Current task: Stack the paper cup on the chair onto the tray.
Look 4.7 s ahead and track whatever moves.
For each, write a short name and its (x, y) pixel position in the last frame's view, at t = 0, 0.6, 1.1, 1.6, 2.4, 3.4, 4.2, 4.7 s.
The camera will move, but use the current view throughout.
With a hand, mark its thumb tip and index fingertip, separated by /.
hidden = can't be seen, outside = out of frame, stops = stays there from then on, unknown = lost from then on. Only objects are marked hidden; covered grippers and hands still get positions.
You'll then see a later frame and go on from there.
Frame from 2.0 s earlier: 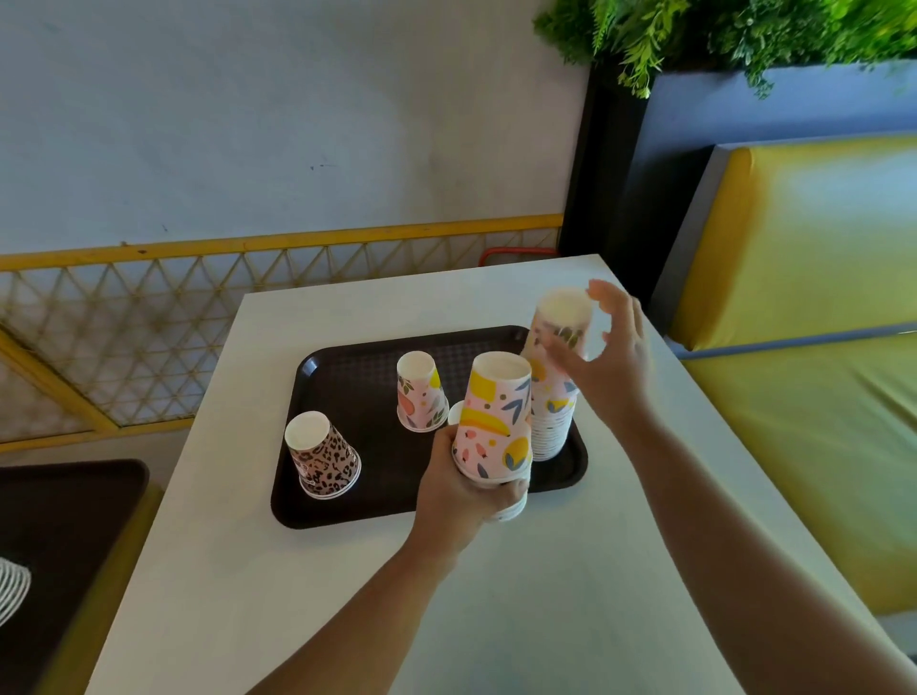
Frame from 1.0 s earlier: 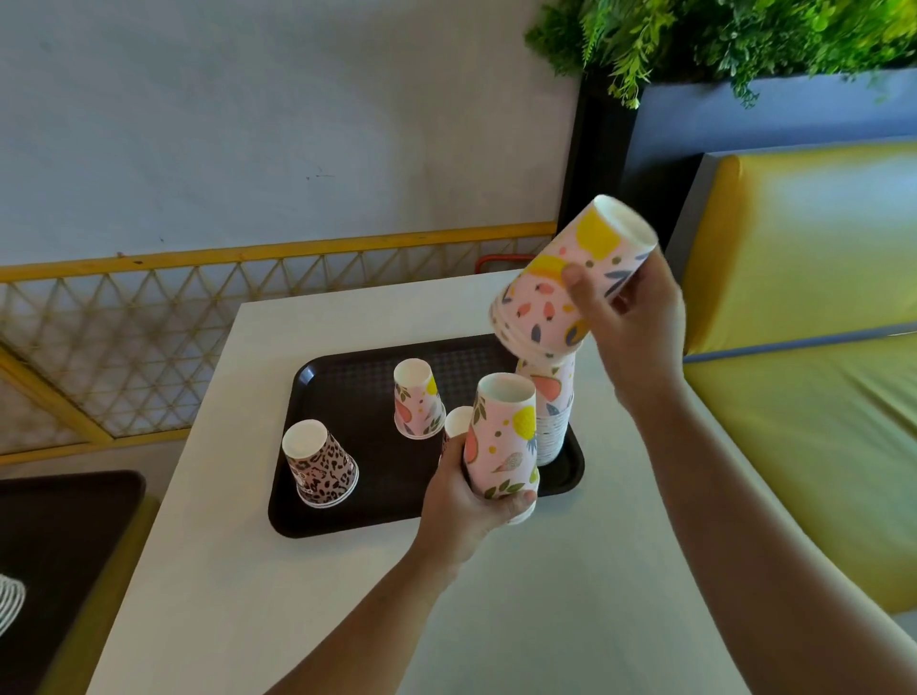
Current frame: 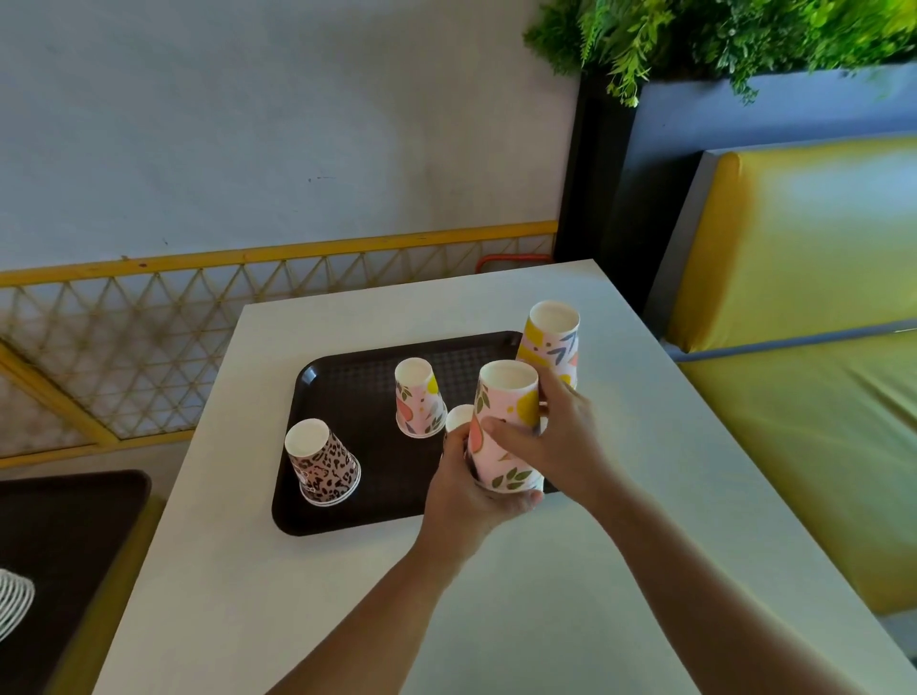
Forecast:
pink fruit-print paper cup stack: (506, 441) (511, 440) (503, 409) (588, 248) (599, 337) stops
leopard-print paper cup stack: hidden hidden hidden hidden hidden (227, 450) outside outside
left hand: (541, 500)/(493, 426) (553, 505)/(501, 434) (541, 472)/(497, 412) (513, 317)/(466, 280) (554, 358)/(538, 340) (209, 512)/(139, 508) outside outside
right hand: (481, 420)/(508, 360) (572, 263)/(631, 213) (504, 380)/(548, 313) (543, 270)/(600, 218) (577, 329)/(650, 278) (333, 470)/(321, 419) outside outside

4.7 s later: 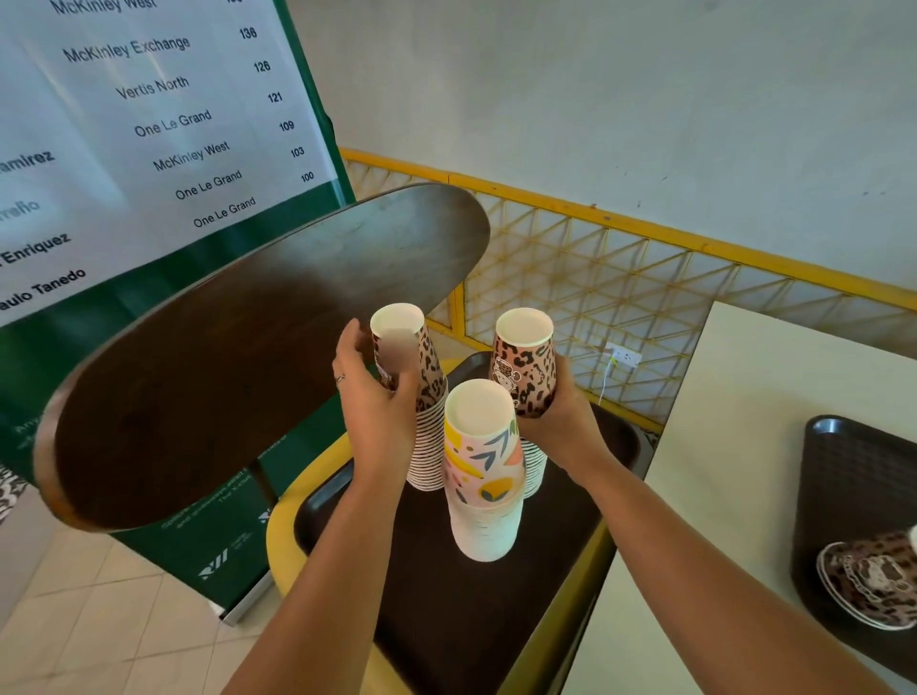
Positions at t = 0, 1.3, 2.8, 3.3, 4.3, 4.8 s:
leopard-print paper cup stack: (524, 390) (497, 415) outside outside outside outside
left hand: (409, 355)/(353, 316) (524, 497)/(454, 449) (890, 677)/(841, 555) outside outside outside
right hand: (488, 416)/(529, 352) (478, 467)/(507, 389) outside outside outside outside

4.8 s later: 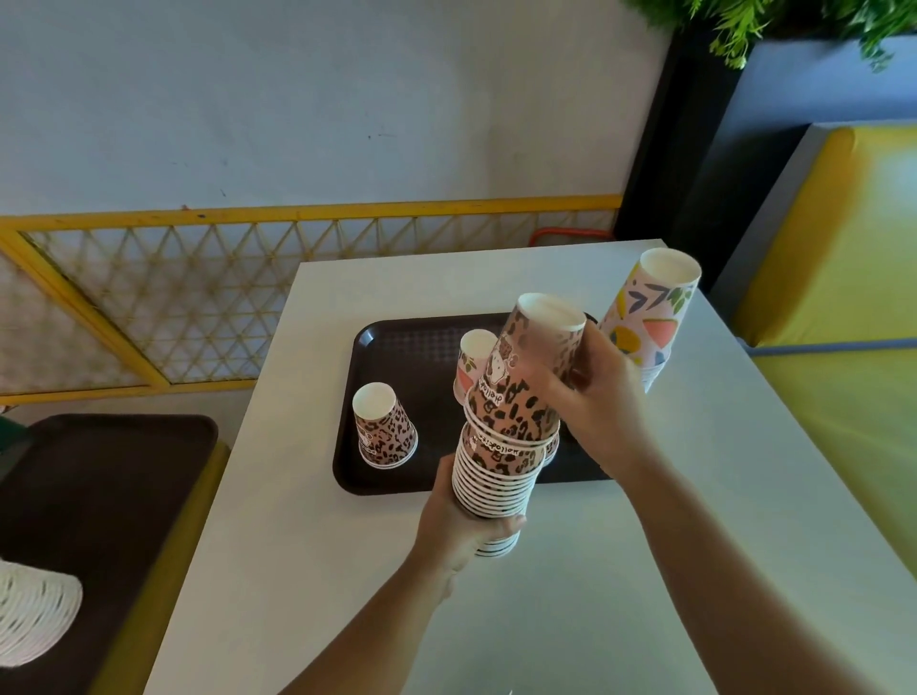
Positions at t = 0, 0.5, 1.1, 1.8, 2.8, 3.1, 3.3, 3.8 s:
right hand: (510, 362)/(535, 320) (578, 333)/(615, 310) (496, 403)/(520, 354) (595, 303)/(618, 292) (503, 405)/(524, 356) (551, 341)/(565, 332) (588, 304)/(609, 288) (518, 394)/(548, 342)

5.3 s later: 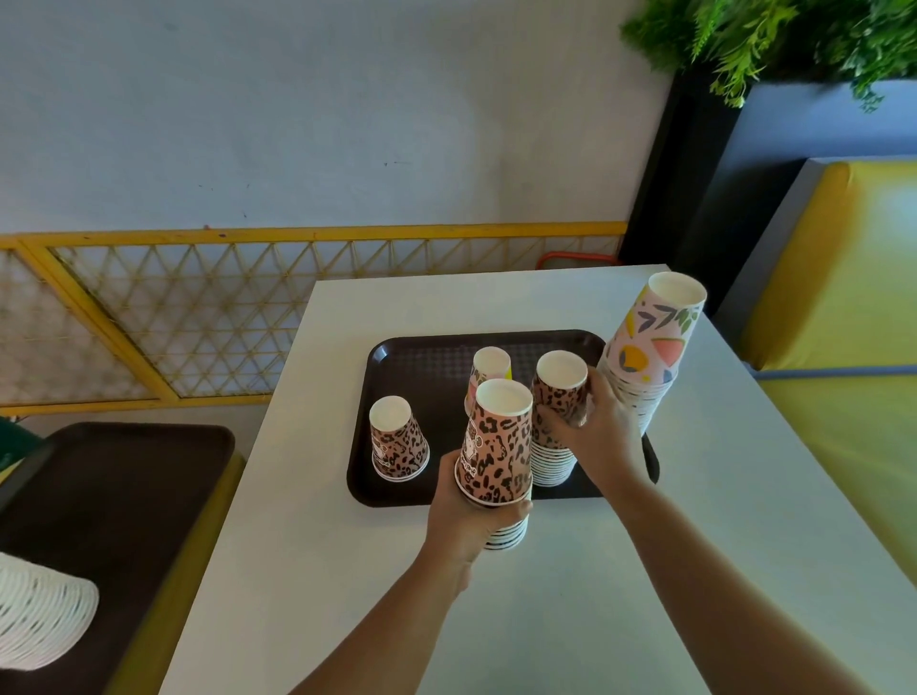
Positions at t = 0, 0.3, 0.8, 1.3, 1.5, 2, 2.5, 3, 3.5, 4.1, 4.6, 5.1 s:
leopard-print paper cup stack: (497, 459) (498, 450) (504, 477) (502, 456) (505, 445) (516, 437) (510, 450) (507, 441) (518, 436) (509, 446) (513, 419) (550, 284)
left hand: (534, 512)/(483, 450) (536, 505)/(488, 442) (542, 516)/(498, 452) (545, 517)/(494, 452) (537, 507)/(492, 444) (542, 507)/(504, 434) (545, 511)/(498, 449) (532, 495)/(490, 438) (539, 501)/(500, 437) (538, 509)/(494, 448) (549, 487)/(503, 417) (472, 344)/(448, 314)
right hand: (535, 407)/(574, 362) (496, 407)/(526, 350) (518, 374)/(545, 334) (563, 333)/(611, 297) (551, 358)/(601, 317) (503, 421)/(535, 372) (581, 294)/(634, 252) (533, 401)/(566, 357) (499, 416)/(532, 373) (569, 288)/(631, 251) (508, 434)/(558, 350) (498, 313)/(574, 250)

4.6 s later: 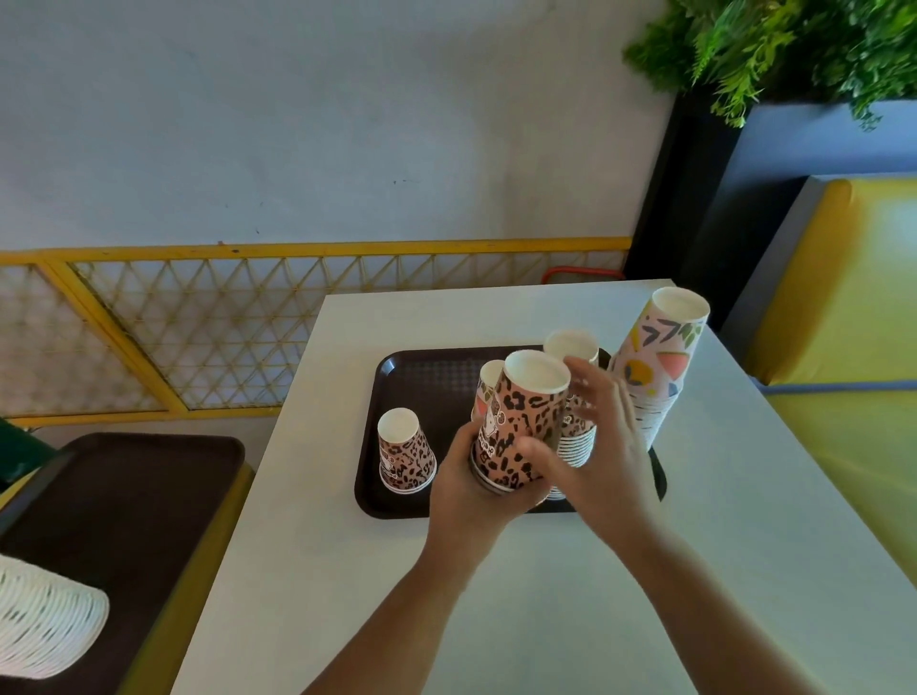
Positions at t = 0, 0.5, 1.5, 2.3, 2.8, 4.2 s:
leopard-print paper cup stack: (517, 424) (554, 289) (475, 336) stops
pink fruit-print paper cup stack: (46, 618) (46, 618) (46, 618) (291, 476) outside (59, 465)
left hand: (556, 488)/(509, 420) (480, 347)/(456, 319) (588, 382)/(583, 366) (352, 468)/(238, 442) (116, 586)/outside (265, 549)/(252, 481)
right hand: (516, 435)/(564, 353) (506, 317)/(578, 257) (641, 369)/(722, 316) (329, 467)/(337, 384) outside (160, 354)/(215, 315)

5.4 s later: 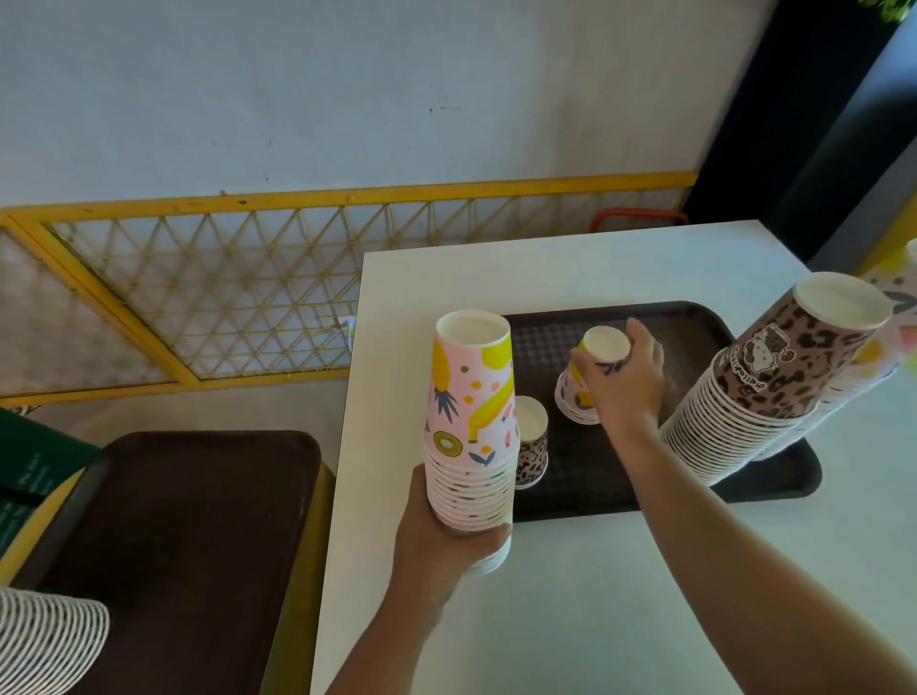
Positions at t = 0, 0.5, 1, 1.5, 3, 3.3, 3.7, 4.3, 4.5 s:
pink fruit-print paper cup stack: (471, 437) (501, 430) (494, 494) (494, 485) (592, 479) (596, 494) (551, 487) (559, 471) (573, 460)
left hand: (513, 530)/(461, 460) (535, 533)/(488, 456) (532, 560)/(481, 480) (534, 575)/(479, 485) (595, 567)/(547, 470) (601, 569)/(547, 468) (584, 568)/(527, 481) (591, 551)/(531, 462) (593, 539)/(537, 450)
right hand: (578, 343)/(630, 313) (490, 378)/(501, 327) (537, 310)/(536, 303) (598, 256)/(644, 228) (569, 411)/(591, 355) (585, 383)/(602, 334) (712, 223)/(701, 222) (616, 324)/(637, 276) (541, 414)/(555, 349)

